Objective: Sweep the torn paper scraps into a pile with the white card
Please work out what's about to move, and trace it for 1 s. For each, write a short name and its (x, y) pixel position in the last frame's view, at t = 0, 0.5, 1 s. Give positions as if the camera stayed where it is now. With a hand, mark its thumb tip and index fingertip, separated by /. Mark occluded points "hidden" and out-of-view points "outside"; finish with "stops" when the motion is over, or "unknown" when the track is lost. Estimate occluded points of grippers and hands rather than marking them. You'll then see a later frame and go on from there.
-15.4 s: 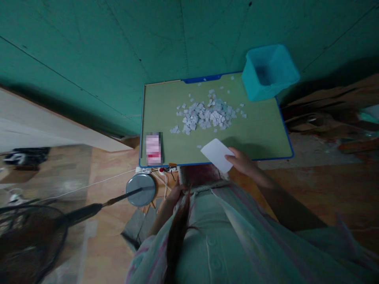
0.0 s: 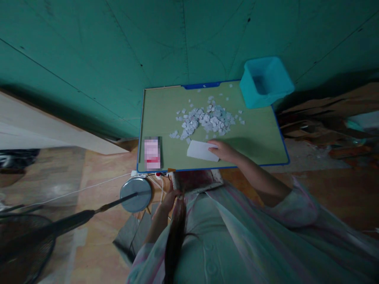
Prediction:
white card: (203, 151) (197, 160) (197, 164)
right hand: (210, 148)/(205, 143) (201, 156)/(196, 151) (203, 161)/(196, 157)

